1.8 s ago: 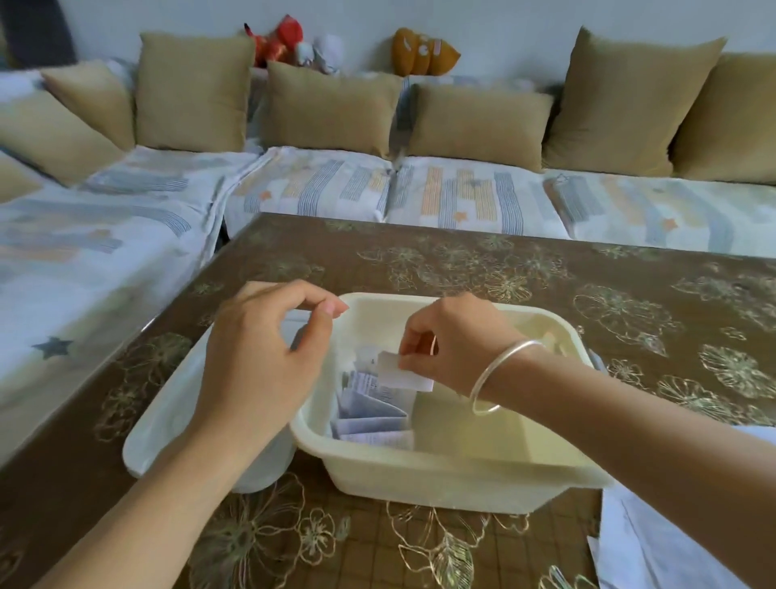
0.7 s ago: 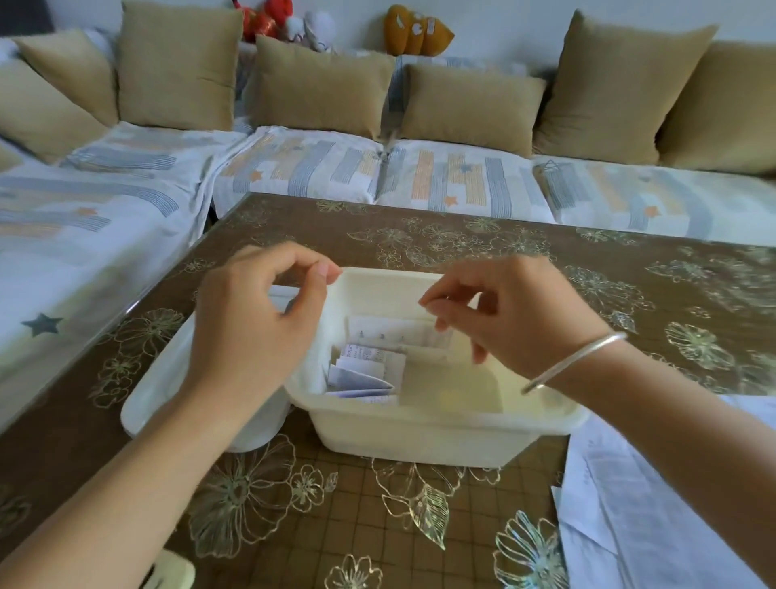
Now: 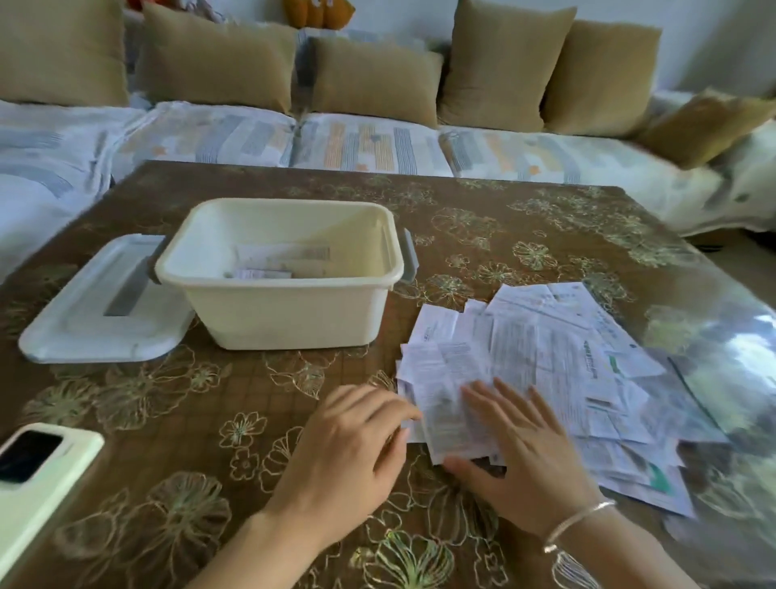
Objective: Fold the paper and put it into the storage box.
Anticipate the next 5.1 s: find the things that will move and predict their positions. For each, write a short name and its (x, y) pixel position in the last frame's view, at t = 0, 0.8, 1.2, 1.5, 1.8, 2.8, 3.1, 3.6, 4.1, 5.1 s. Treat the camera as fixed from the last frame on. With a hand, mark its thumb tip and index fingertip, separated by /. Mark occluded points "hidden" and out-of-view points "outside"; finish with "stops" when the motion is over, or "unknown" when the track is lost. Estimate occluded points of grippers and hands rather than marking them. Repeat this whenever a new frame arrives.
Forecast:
narrow printed paper leaflet: (453, 398) (360, 502) (345, 516) (352, 484) (339, 485) (319, 485) (322, 468) (327, 463) (328, 459) (299, 474)
left hand: (409, 431)/(424, 420) outside/(365, 489) (350, 585)/(336, 507) (338, 517)/(321, 478) (322, 495)/(310, 459) (307, 497)/(312, 484) (315, 483)/(284, 406) (298, 476)/(295, 458) (323, 474)/(317, 456) (293, 490)/(290, 479)
right hand: (448, 450)/(457, 382) (388, 564)/(389, 513) outside/(374, 501) (379, 488)/(396, 456) (370, 485)/(385, 451) (347, 500)/(351, 493) (334, 440)/(334, 439) (323, 461)/(334, 437) (322, 471)/(361, 450) (311, 498)/(311, 484)

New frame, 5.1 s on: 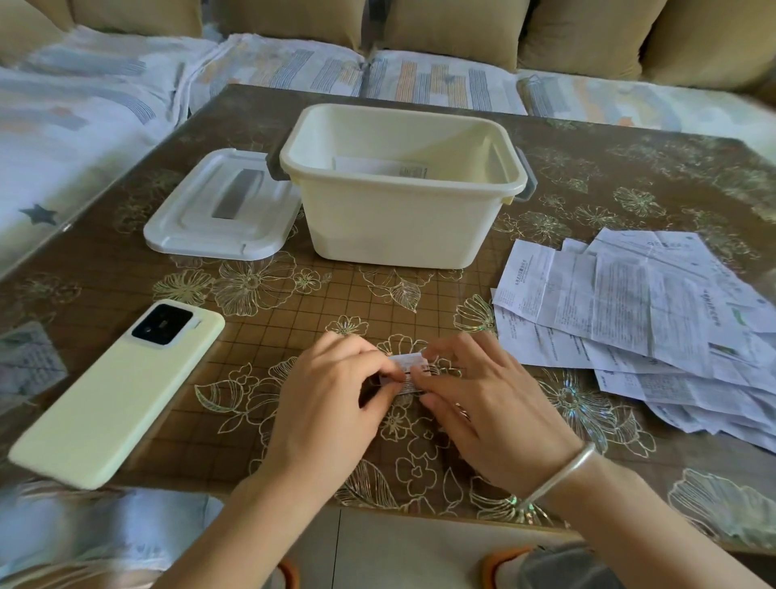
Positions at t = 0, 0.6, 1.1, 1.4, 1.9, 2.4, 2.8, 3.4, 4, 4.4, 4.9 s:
narrow printed paper leaflet: (406, 372) (406, 358) (389, 149) (354, 165) (340, 193) (352, 169) hidden hidden hidden hidden hidden
large creased paper leaflet: (590, 300) (590, 300) (590, 300) (590, 300) (590, 300) (590, 300) (590, 300) (582, 313) (580, 285) (483, 294) (428, 384)
left hand: (398, 386)/(396, 376) (399, 361)/(402, 307) (303, 93)/(315, 97) (309, 120)/(325, 115) (306, 119)/(324, 113) (295, 109)/(315, 110) (419, 143)/(439, 140) (511, 333)/(536, 333) (531, 306)/(520, 310) (412, 307)/(417, 296) (384, 407)/(361, 356)
right hand: (425, 390)/(415, 384) (395, 357)/(392, 345) (391, 137)/(389, 142) (361, 153)/(359, 158) (344, 179)/(341, 182) (336, 137)/(339, 141) (579, 163)/(573, 160) (565, 276)/(581, 235) (658, 239)/(648, 249) (550, 313)/(580, 313) (484, 397)/(511, 358)

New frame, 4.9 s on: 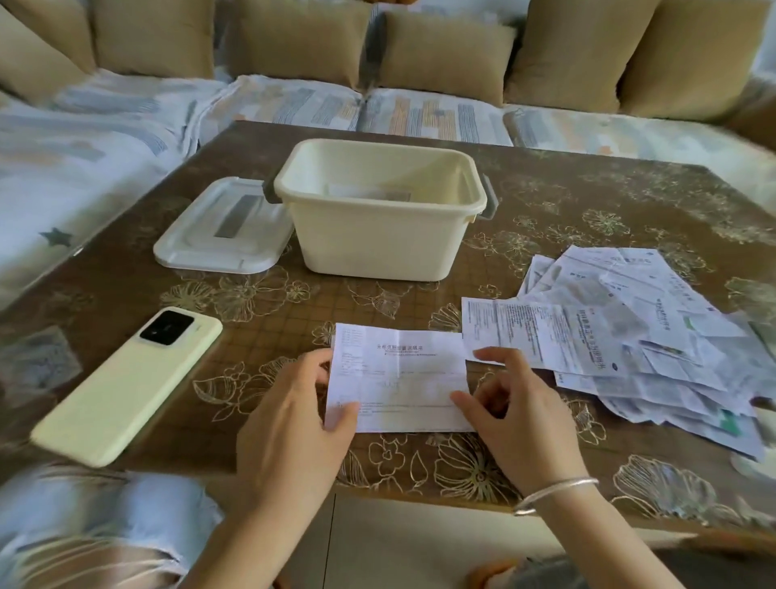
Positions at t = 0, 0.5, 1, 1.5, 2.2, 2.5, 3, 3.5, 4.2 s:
large creased paper leaflet: (399, 379) (401, 385) (403, 391) (405, 391) (397, 384) (374, 374) (366, 386) (367, 388) (348, 379)
left hand: (360, 400)/(340, 354) (355, 403)/(386, 392) (377, 390)/(372, 383) (372, 391)/(374, 365) (399, 401)/(396, 374) (389, 395)/(385, 361) (348, 391)/(355, 378) (356, 392)/(365, 364) (345, 394)/(347, 337)
right hand: (449, 391)/(473, 356) (425, 421)/(433, 384) (436, 380)/(435, 372) (423, 385)/(431, 363) (438, 338)/(418, 362) (408, 408)/(378, 394) (405, 433)/(373, 405) (427, 378)/(409, 364) (364, 412)/(327, 382)

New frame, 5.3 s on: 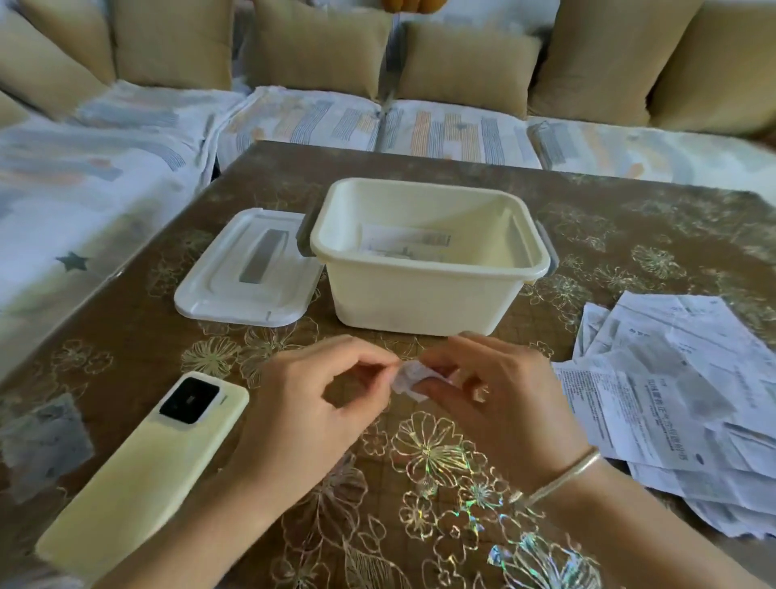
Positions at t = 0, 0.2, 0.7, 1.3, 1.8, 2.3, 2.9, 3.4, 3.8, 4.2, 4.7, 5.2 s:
large creased paper leaflet: (415, 379) (419, 270) (402, 250) (381, 253) (364, 256) (370, 255) (386, 252) (402, 248) (402, 248) hidden hidden hidden
paper leaflet with bold heading: (630, 417) (630, 417) (630, 417) (630, 417) (630, 417) (630, 417) (630, 417) (586, 407) (552, 414) (543, 410) (472, 447) (462, 449)
left hand: (388, 370)/(399, 365) (395, 256)/(403, 243) (384, 231)/(399, 246) (377, 252)/(370, 248) (357, 195)/(375, 208) (355, 193)/(375, 206) (422, 194)/(443, 206) (561, 408)/(583, 385) (519, 501)/(535, 463) (513, 486)/(528, 433) (463, 508)/(467, 478) (447, 480)/(418, 410)
right hand: (411, 380)/(413, 366) (425, 267)/(427, 261) (414, 219)/(412, 225) (389, 235)/(392, 237) (367, 248)/(367, 251) (365, 245)/(374, 246) (492, 207)/(492, 214) (602, 396)/(639, 369) (610, 398)/(626, 383) (596, 403)/(621, 420) (523, 519)/(520, 506) (489, 475)/(512, 409)

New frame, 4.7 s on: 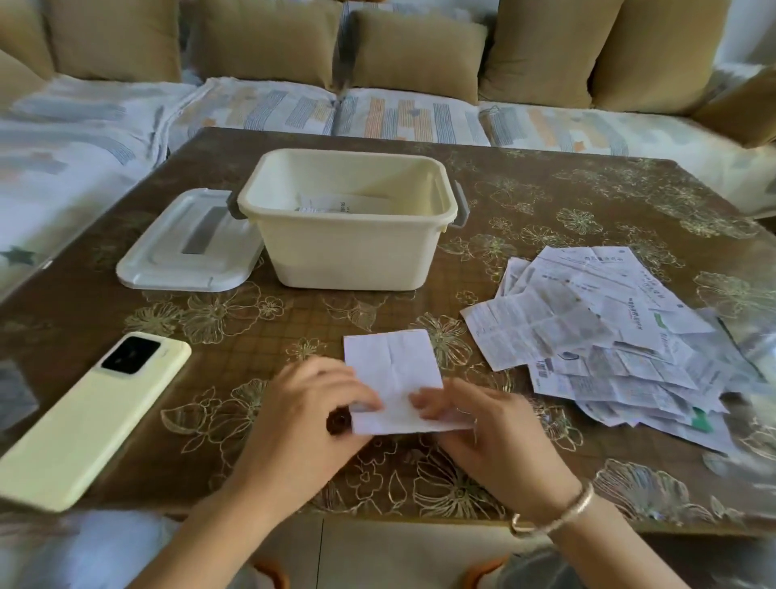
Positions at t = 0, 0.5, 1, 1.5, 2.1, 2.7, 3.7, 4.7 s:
paper leaflet with bold heading: (398, 381) (397, 387) (398, 391) (393, 399) (394, 396) (370, 393) (386, 223) (338, 266)
left hand: (379, 422)/(384, 399) (371, 407)/(344, 348) (369, 405)/(387, 395) (380, 403)/(372, 391) (370, 403)/(371, 393) (377, 407)/(363, 376) (276, 133)/(296, 144) (310, 248)/(308, 232)
right hand: (427, 424)/(423, 412) (410, 400)/(426, 341) (409, 428)/(409, 398) (414, 393)/(412, 386) (376, 407)/(405, 360) (388, 411)/(368, 405) (372, 182)/(372, 173) (325, 193)/(323, 199)

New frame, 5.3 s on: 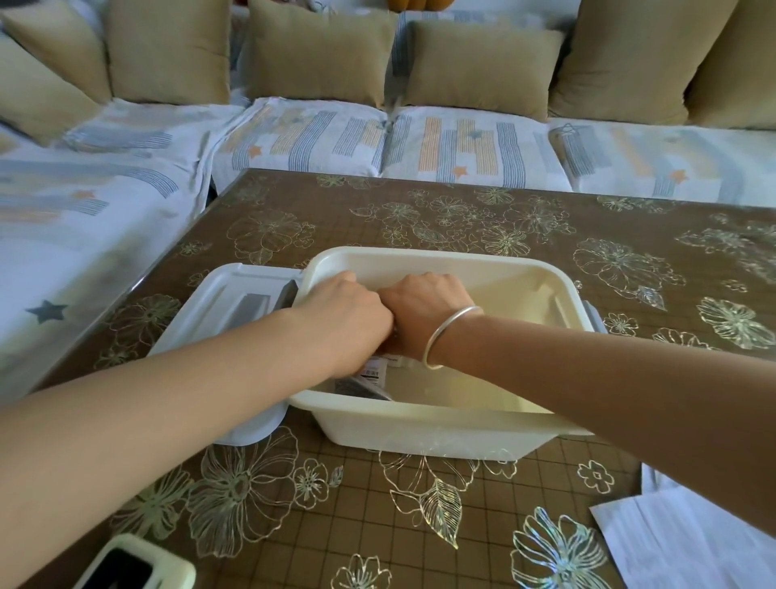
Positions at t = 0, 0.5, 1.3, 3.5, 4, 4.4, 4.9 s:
paper leaflet with bold heading: (390, 347) (386, 341) (363, 334) hidden hidden hidden hidden
left hand: (374, 332)/(368, 341) (360, 317)/(366, 314) (335, 290)/(370, 308) (381, 386)/(370, 391) unknown
right hand: (360, 332)/(377, 309) (393, 321)/(397, 312) (349, 329)/(361, 301) unknown

